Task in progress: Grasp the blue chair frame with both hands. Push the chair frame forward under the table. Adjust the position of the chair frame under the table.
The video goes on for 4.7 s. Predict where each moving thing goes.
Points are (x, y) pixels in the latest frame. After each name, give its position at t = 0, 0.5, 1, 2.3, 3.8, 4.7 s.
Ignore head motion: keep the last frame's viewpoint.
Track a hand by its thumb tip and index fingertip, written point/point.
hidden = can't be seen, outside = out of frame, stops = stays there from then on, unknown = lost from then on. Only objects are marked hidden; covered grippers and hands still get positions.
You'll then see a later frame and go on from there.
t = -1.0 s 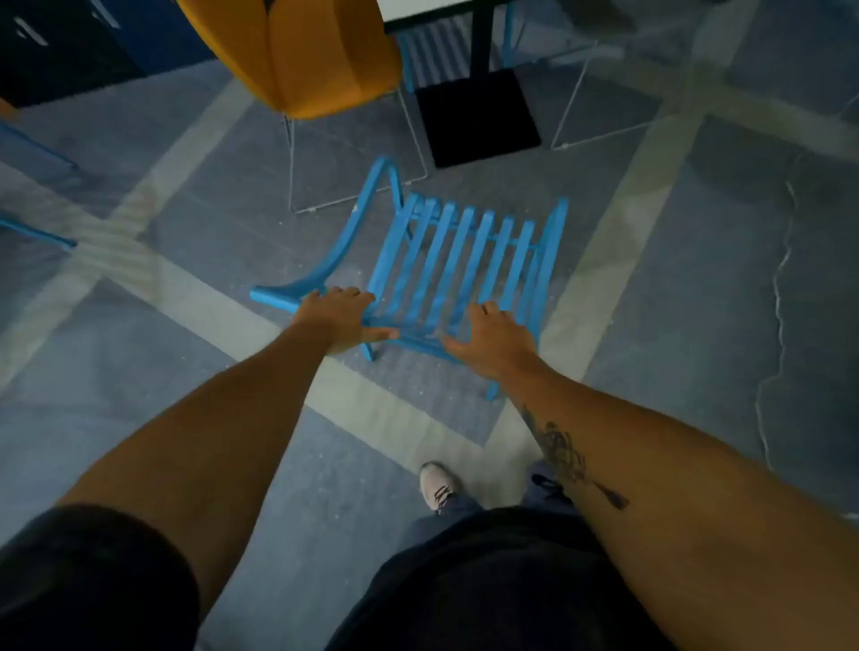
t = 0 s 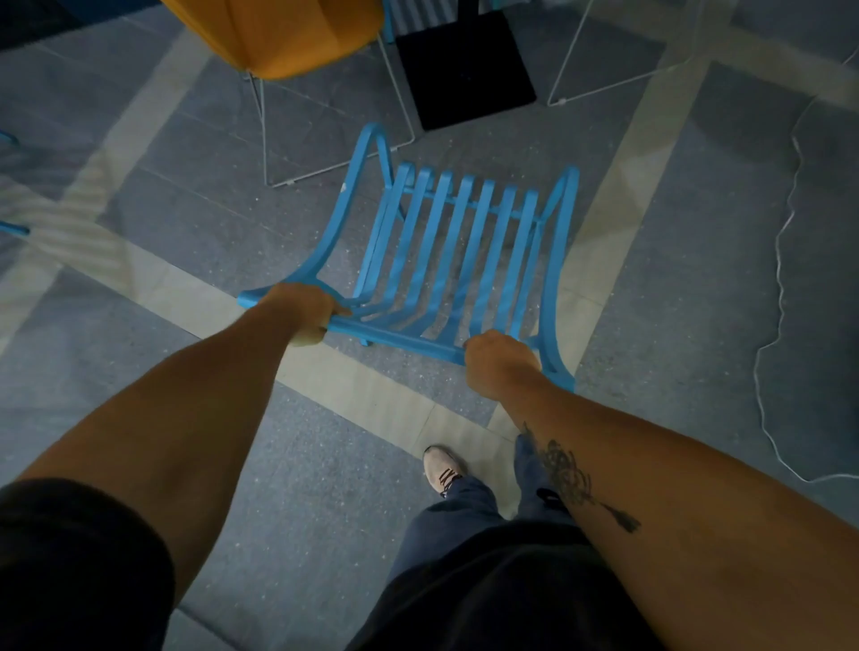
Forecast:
blue slatted chair: (440, 262) (504, 233) (560, 187) (569, 72) outside outside
left hand: (319, 325)/(349, 310) (416, 309)/(439, 301) (488, 273)/(499, 265) (522, 156)/(525, 157) (543, 88)/(544, 85) (525, 79)/(532, 80)
right hand: (478, 363)/(477, 349) (577, 319)/(561, 310) (657, 261)/(638, 260) (680, 134)/(650, 136) (689, 46)/(661, 55) (681, 47)/(664, 56)

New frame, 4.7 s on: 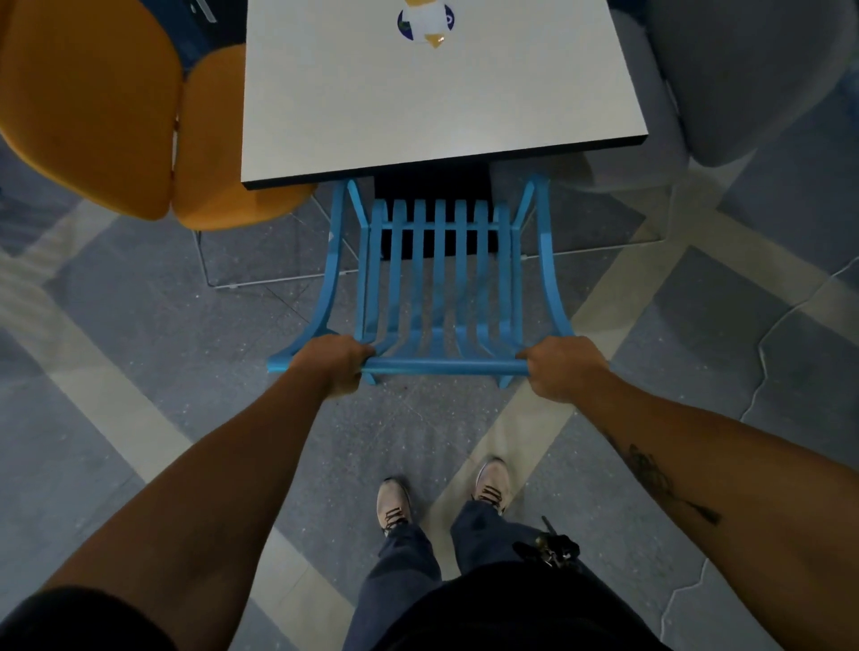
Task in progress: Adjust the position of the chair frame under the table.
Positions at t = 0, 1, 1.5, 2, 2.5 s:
blue slatted chair: (439, 285) (434, 264) (435, 252) (436, 244) (436, 243)
left hand: (353, 369)/(371, 360) (366, 351)/(374, 340) (368, 332)/(373, 324) (375, 326)/(375, 321) (374, 325)/(374, 321)
right hand: (529, 372)/(519, 364) (533, 341)/(516, 337) (530, 321)/(524, 317) (515, 316)/(513, 315) (511, 314)/(512, 309)

